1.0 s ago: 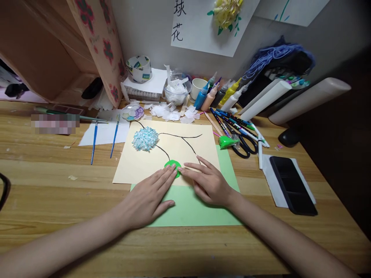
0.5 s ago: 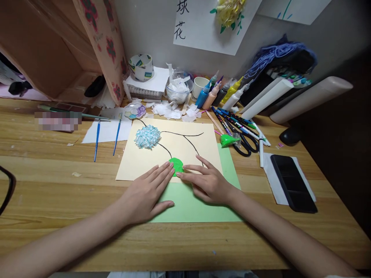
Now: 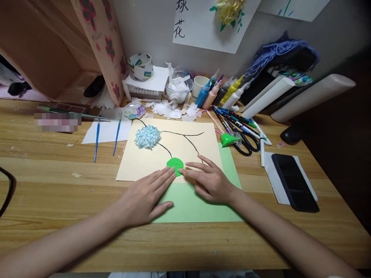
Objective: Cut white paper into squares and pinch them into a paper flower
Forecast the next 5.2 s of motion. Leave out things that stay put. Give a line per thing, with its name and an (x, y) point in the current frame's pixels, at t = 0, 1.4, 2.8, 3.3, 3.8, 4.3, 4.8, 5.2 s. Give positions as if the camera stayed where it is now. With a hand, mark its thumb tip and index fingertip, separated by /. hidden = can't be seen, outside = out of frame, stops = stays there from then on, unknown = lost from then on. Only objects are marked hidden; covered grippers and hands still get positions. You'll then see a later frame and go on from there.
left hand: (170, 204)/(178, 175) (161, 180)/(169, 159) (164, 186)/(171, 163) (169, 191)/(179, 166) (170, 193)/(180, 167) (170, 194)/(183, 170) (176, 198)/(188, 171) (180, 191)/(190, 165)
right hand: (195, 180)/(181, 172) (187, 187)/(172, 170) (191, 178)/(177, 169) (198, 180)/(185, 178) (196, 180)/(185, 180) (195, 177)/(185, 172) (205, 157)/(197, 156) (203, 158)/(196, 157)

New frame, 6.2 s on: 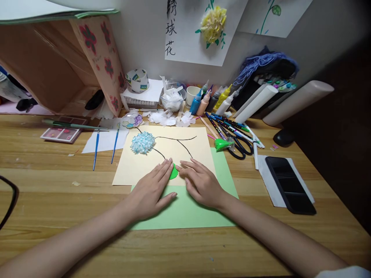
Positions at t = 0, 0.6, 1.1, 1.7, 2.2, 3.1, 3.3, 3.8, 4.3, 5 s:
right hand: (189, 180)/(178, 176) (189, 187)/(178, 183) (278, 170)/(296, 163) (288, 177)/(301, 178) (304, 190)/(325, 200) (302, 190)/(321, 200) (300, 195)/(318, 201) (301, 180)/(317, 197) (292, 204)/(307, 194) (222, 180)/(213, 170)

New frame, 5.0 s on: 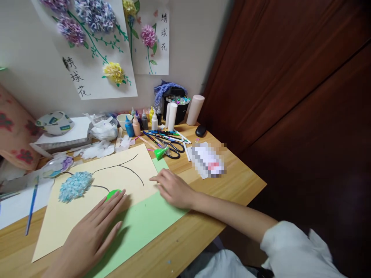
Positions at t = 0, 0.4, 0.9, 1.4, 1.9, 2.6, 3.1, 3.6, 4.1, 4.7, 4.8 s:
left hand: (119, 224)/(126, 197) (119, 241)/(123, 204) (117, 241)/(115, 202) (117, 240)/(118, 202) (120, 236)/(116, 197) (121, 238)/(115, 198) (122, 242)/(116, 200) (122, 237)/(115, 196) unknown
right hand: (158, 187)/(150, 182) (133, 194)/(124, 188) (129, 207)/(119, 201) (127, 210)/(116, 194) (128, 208)/(119, 193) (128, 210)/(116, 196) (128, 210)/(117, 189) (131, 202)/(121, 196) (130, 207)/(119, 204) stops

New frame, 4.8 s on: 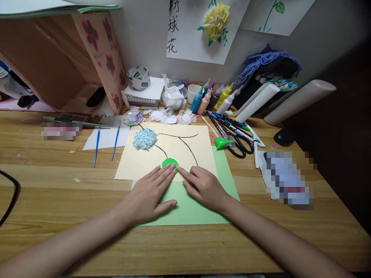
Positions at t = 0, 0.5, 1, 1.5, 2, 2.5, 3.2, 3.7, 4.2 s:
left hand: (176, 203)/(179, 171) (174, 198)/(177, 166) (172, 192)/(176, 164) (170, 189)/(172, 160) stops
right hand: (184, 181)/(176, 169) (181, 184)/(174, 167) (185, 181)/(177, 164) (183, 190)/(176, 164) (179, 191)/(174, 164) (176, 191)/(170, 169) (175, 191)/(168, 165) stops

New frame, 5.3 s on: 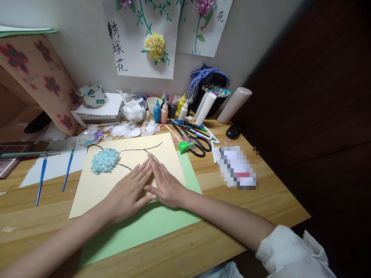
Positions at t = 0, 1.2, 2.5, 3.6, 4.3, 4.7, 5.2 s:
left hand: (153, 198)/(157, 167) (165, 178)/(167, 154) (140, 209)/(150, 181) (117, 183)/(130, 169) (117, 182)/(130, 168) (132, 201)/(139, 173) (138, 212)/(143, 177)
right hand: (142, 191)/(149, 156) (163, 166)/(166, 147) (162, 169)/(158, 151) (137, 207)/(128, 183) (136, 219)/(126, 187) (142, 195)/(137, 170) (149, 181)/(146, 161)

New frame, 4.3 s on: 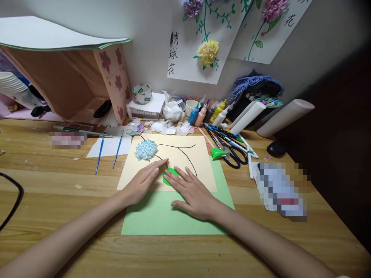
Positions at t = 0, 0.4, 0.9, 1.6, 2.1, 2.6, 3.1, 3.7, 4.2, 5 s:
left hand: (160, 170)/(169, 160) (170, 191)/(178, 167) (173, 202)/(180, 172) (163, 199)/(166, 169) (160, 189)/(162, 165) (160, 189)/(162, 164) (161, 191)/(163, 165) (161, 190)/(163, 165) (162, 193)/(164, 166) (166, 206)/(175, 175)
right hand: (170, 207)/(164, 176) (178, 188)/(176, 163) (185, 177)/(184, 157) (176, 187)/(171, 169) (168, 195)/(164, 172) (168, 199)/(162, 177) (172, 195)/(165, 180) (175, 194)/(164, 183) (179, 188)/(170, 180) (182, 185)/(175, 181)

